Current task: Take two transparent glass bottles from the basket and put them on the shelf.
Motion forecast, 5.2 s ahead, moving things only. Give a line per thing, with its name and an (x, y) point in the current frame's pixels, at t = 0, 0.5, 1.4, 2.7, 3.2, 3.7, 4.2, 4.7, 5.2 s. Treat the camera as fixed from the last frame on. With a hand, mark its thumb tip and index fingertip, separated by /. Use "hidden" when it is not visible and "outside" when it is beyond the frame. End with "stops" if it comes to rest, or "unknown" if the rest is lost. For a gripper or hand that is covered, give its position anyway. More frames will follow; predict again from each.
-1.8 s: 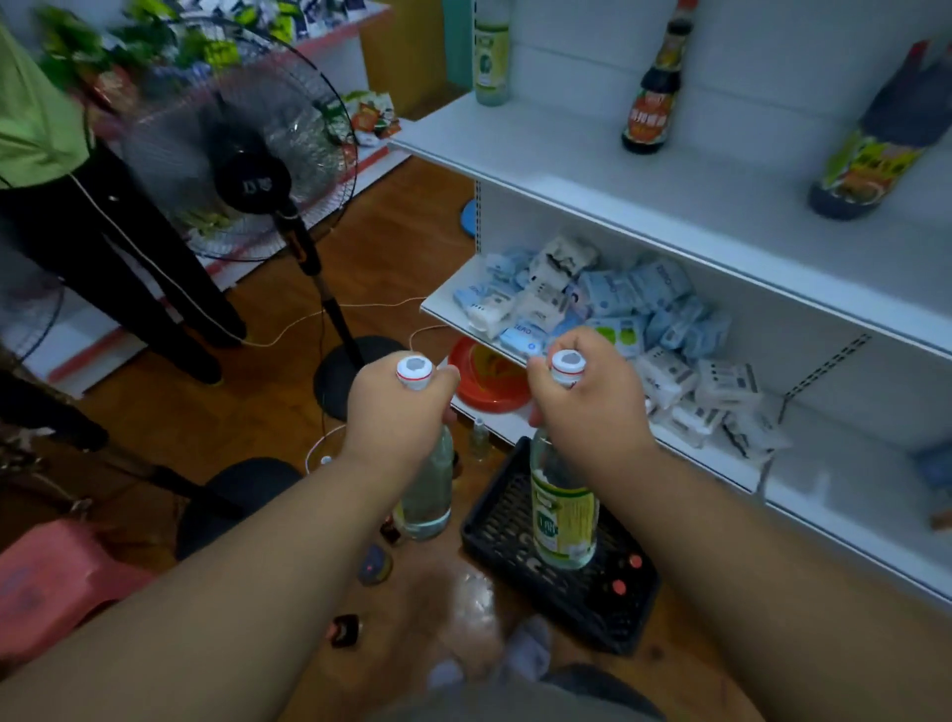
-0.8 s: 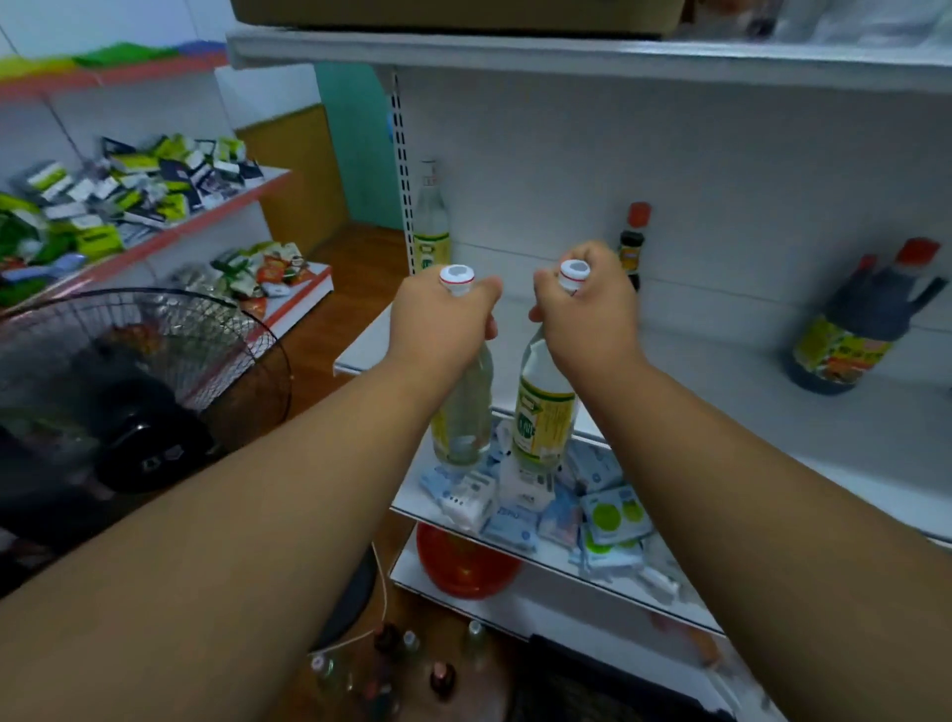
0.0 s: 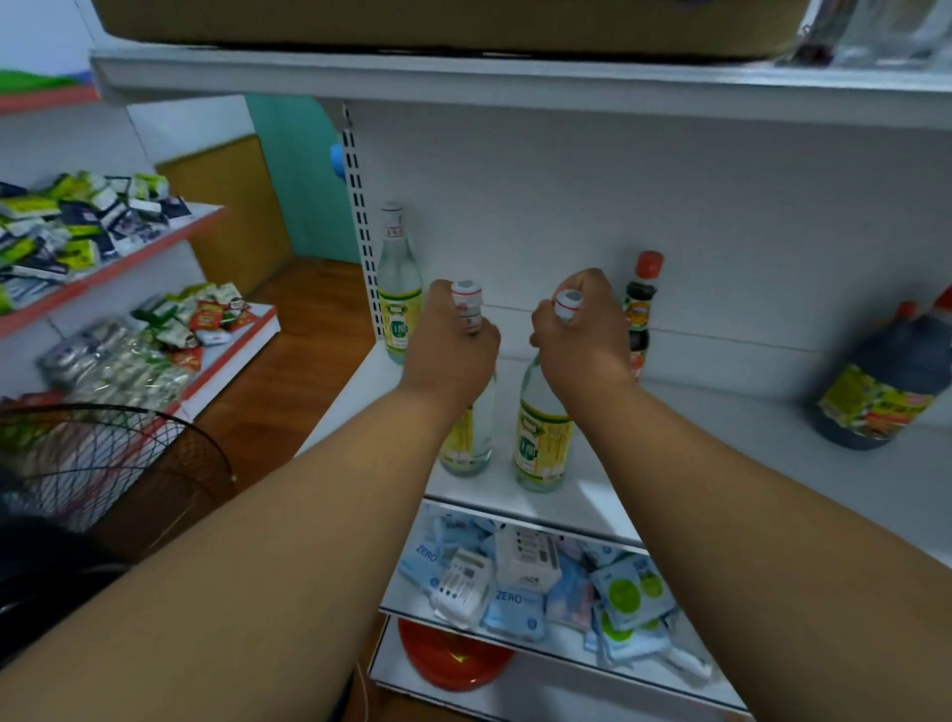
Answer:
clear glass bottle with yellow label: (469, 395) (468, 364) (457, 303) (464, 288) (464, 288) (464, 289) (466, 300) (466, 300) hidden
clear glass bottle with yellow label: (546, 405) (546, 372) (524, 310) (536, 297) (535, 296) (534, 296) (534, 309) (534, 309) hidden
left hand: (482, 326)/(470, 313) (487, 428)/(464, 363) (473, 372)/(435, 343) (479, 352)/(443, 336) (479, 354)/(443, 340) (479, 354)/(444, 340) (491, 400)/(466, 370) (686, 669)/(648, 600) outside
right hand: (542, 304)/(553, 303) (508, 391)/(575, 338) (497, 364)/(537, 345) (509, 356)/(544, 352) (509, 358)/(541, 355) (510, 358)/(542, 354) (521, 408)/(558, 382) (748, 657)/(755, 583) outside

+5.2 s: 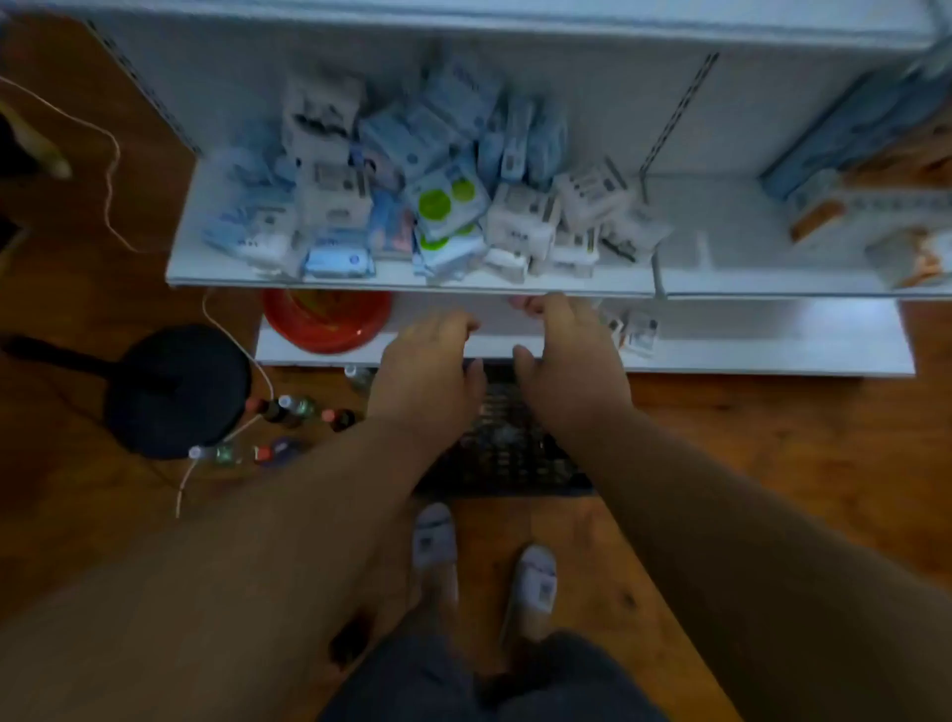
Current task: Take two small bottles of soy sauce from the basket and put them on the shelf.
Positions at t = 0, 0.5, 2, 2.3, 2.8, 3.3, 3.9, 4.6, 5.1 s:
small red-capped soy sauce bottle: (552, 444) (552, 444) (510, 438) (509, 443) (517, 446) (643, 433) outside outside outside
small red-capped soy sauce bottle: (549, 419) (549, 419) (560, 421) (542, 436) (563, 444) (843, 462) outside outside outside
left hand: (475, 358)/(470, 319) (476, 443)/(475, 422) (513, 443)/(511, 446) (515, 451)/(514, 454) (520, 462)/(518, 464) (641, 461)/(642, 464) outside outside outside
right hand: (521, 345)/(529, 302) (513, 451)/(523, 429) (558, 402)/(565, 412) (528, 443)/(530, 453) (553, 466)/(555, 472) (774, 448)/(768, 472) outside outside outside

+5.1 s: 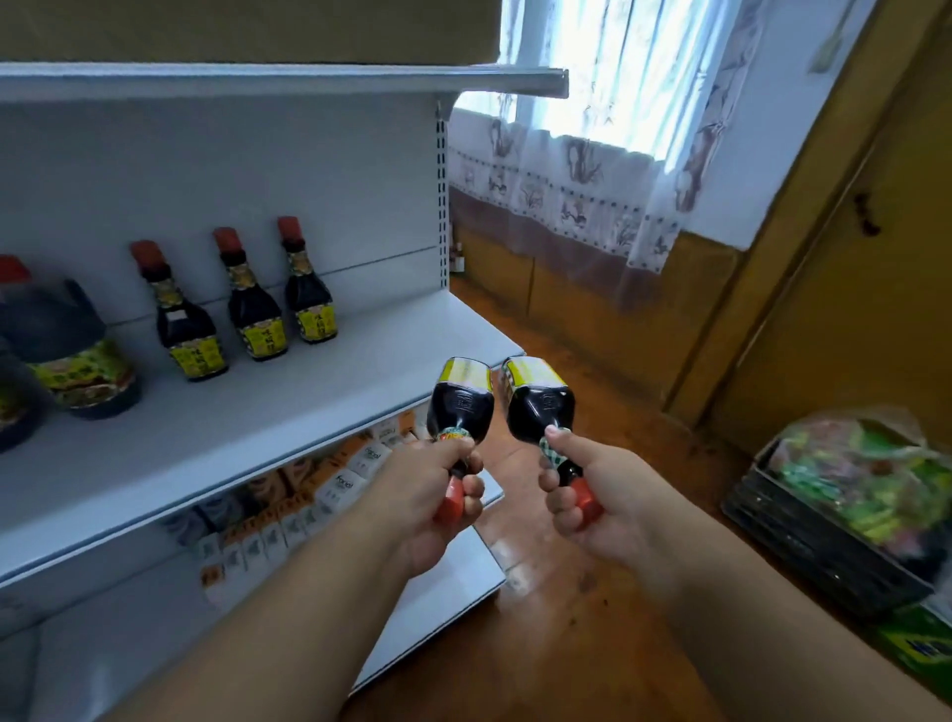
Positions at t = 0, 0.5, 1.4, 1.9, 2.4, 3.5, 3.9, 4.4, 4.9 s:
small red-capped soy sauce bottle: (460, 420) (427, 317) (410, 279) (404, 269) (395, 272) (365, 275) stops
small red-capped soy sauce bottle: (544, 417) (485, 320) (456, 278) (438, 268) (428, 273) (410, 265) (410, 260) stops
left hand: (476, 451)/(473, 446) (441, 342)/(439, 344) (385, 284)/(382, 270) (397, 252)/(393, 229) (393, 284)/(380, 256) (389, 306)/(346, 303) stops
right hand: (537, 438)/(542, 460) (481, 338)/(490, 348) (473, 277)/(481, 266) (430, 243)/(429, 230) (417, 272)/(424, 265) (406, 298)/(423, 281) stops

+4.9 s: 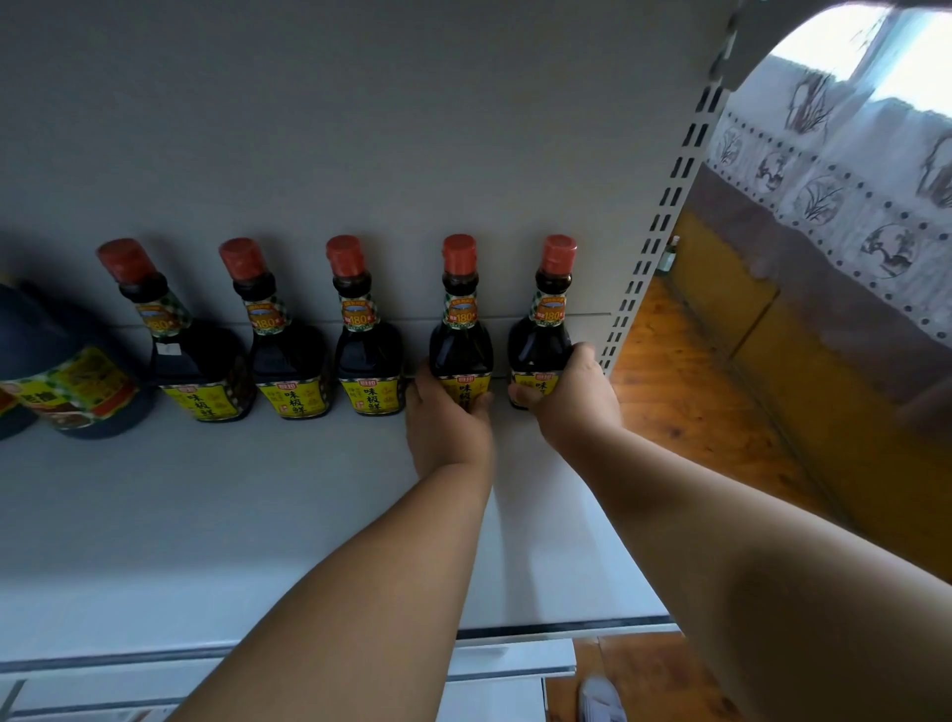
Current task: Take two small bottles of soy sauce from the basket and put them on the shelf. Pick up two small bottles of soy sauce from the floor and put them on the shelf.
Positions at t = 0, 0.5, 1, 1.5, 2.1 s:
left hand: (487, 389)/(423, 361) (484, 390)/(420, 358) (484, 441)/(432, 405) (434, 661)/(379, 605) unknown
right hand: (515, 386)/(559, 366) (517, 386)/(559, 366) (527, 418)/(566, 392) (475, 607)/(491, 533) outside

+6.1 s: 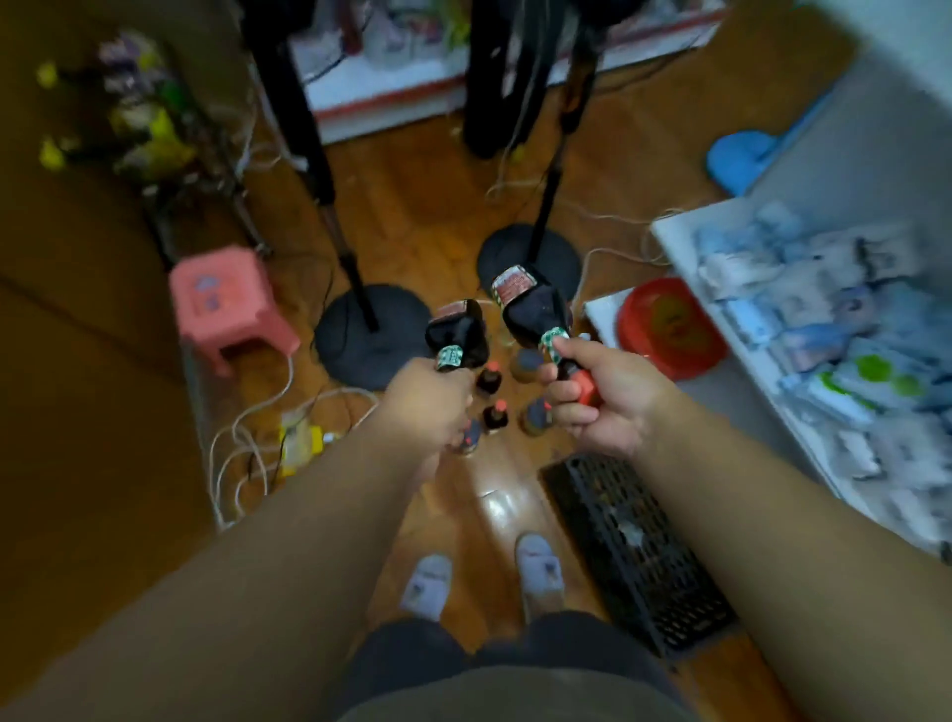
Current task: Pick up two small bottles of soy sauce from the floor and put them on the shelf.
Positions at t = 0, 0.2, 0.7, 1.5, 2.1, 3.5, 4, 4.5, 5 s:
small red-capped soy sauce bottle: (454, 345) (593, 339) hidden hidden hidden hidden hidden hidden hidden
small red-capped soy sauce bottle: (540, 323) (762, 360) hidden hidden hidden hidden hidden hidden hidden
left hand: (458, 386)/(457, 382) (561, 367)/(566, 376) unknown
right hand: (547, 347)/(555, 356) (702, 380)/(706, 395) unknown

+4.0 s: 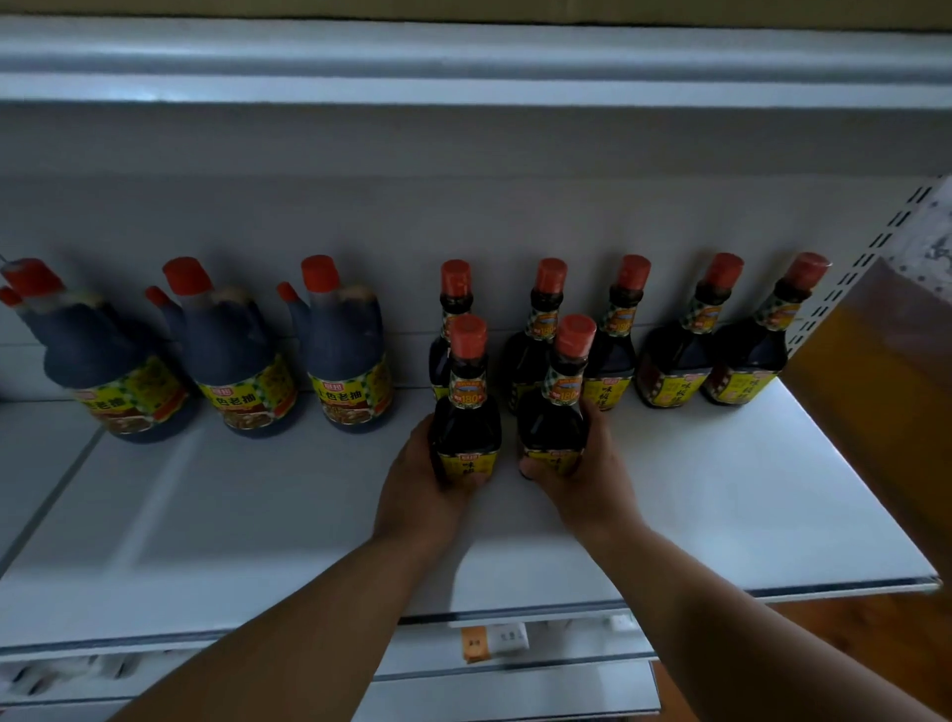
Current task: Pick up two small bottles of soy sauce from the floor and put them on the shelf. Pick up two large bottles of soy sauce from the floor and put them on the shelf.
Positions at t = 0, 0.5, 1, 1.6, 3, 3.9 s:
small red-capped soy sauce bottle: (467, 409) (467, 411) (465, 411) (463, 411) (470, 477) hidden
small red-capped soy sauce bottle: (556, 408) (555, 404) (553, 400) (553, 403) (573, 477) hidden
left hand: (484, 471)/(455, 411) (484, 477)/(449, 415) (482, 476)/(448, 417) (479, 476)/(442, 419) (370, 680)/(316, 613) unknown
right hand: (521, 465)/(576, 394) (519, 461)/(573, 400) (517, 457)/(567, 407) (520, 459)/(577, 401) (438, 660)/(480, 542) unknown

